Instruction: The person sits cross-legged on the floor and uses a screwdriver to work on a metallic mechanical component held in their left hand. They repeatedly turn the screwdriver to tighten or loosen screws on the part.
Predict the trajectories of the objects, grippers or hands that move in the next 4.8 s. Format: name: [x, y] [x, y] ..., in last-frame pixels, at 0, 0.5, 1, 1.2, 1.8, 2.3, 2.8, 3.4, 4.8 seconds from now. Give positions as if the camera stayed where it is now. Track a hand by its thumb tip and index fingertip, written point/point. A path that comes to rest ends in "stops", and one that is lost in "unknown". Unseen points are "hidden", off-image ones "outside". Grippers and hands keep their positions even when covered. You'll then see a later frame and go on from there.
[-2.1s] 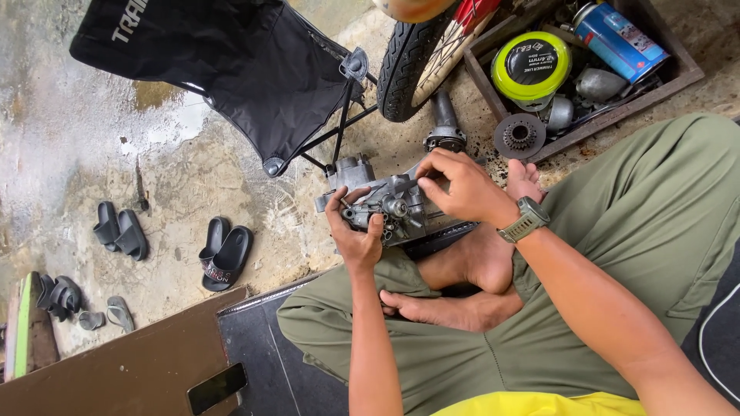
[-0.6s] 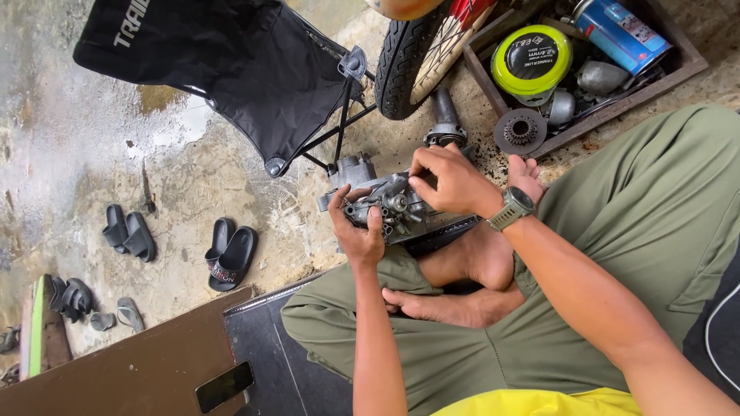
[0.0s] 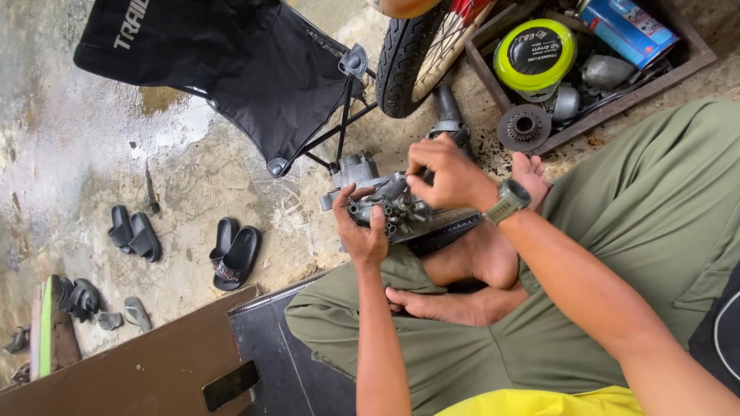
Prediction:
left hand: [379, 206]/[353, 184] [377, 206]/[355, 185] [378, 206]/[363, 187] [379, 207]/[364, 190] [353, 206]/[366, 200] [353, 202]/[367, 198] [354, 204]/[367, 199] [356, 204]/[367, 199] [381, 204]/[368, 197]
right hand: [411, 178]/[418, 180] [401, 190]/[412, 189] [416, 176]/[422, 182] [415, 177]/[422, 177] [408, 181]/[411, 185] [413, 175]/[410, 176] [405, 180]/[404, 181] stops

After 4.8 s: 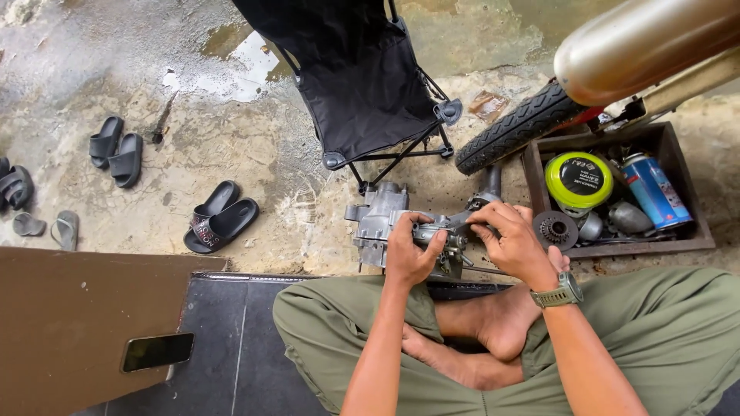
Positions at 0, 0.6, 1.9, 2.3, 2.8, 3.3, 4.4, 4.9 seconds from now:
small metal carburetor: [441, 237] [439, 238] [436, 223] [434, 217] [430, 208] [429, 208] [395, 220] [383, 226]
small dark screwdriver: hidden [473, 226] [469, 211] [465, 203] [476, 187] [474, 193] [460, 201] [457, 225]
left hand: [443, 231]/[427, 221] [448, 233]/[428, 221] [436, 211]/[423, 206] [431, 202]/[421, 199] [416, 194]/[411, 194] [414, 194]/[409, 195] [366, 217]/[363, 211] [347, 231]/[346, 225]
right hand: [472, 224]/[468, 224] [471, 225]/[465, 225] [468, 217]/[461, 208] [466, 205]/[459, 199] [486, 192]/[478, 185] [480, 194]/[473, 190] [470, 206]/[465, 201] [452, 229]/[444, 224]

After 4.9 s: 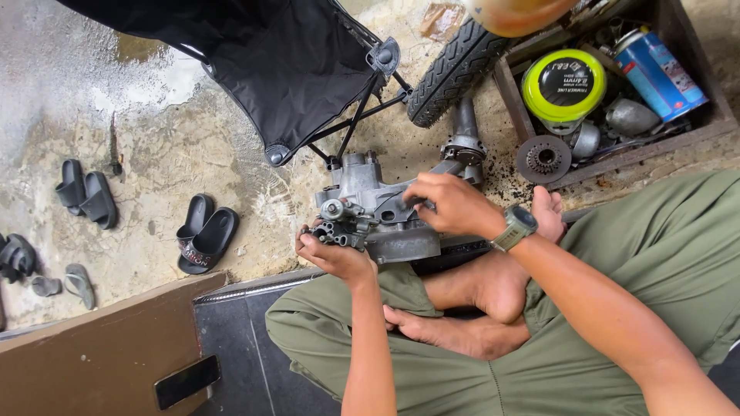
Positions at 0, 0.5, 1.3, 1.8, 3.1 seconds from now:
small metal carburetor: [342, 224] [327, 225] [327, 216] [327, 216] [530, 131]
small dark screwdriver: [421, 202] [399, 214] hidden hidden hidden
left hand: [302, 245]/[304, 234] [292, 241]/[306, 227] [290, 222]/[297, 211] [290, 222]/[295, 211] [440, 175]/[434, 152]
right hand: [415, 209]/[406, 205] [405, 220]/[387, 216] [411, 224]/[389, 217] [414, 222]/[390, 216] [505, 159]/[540, 108]

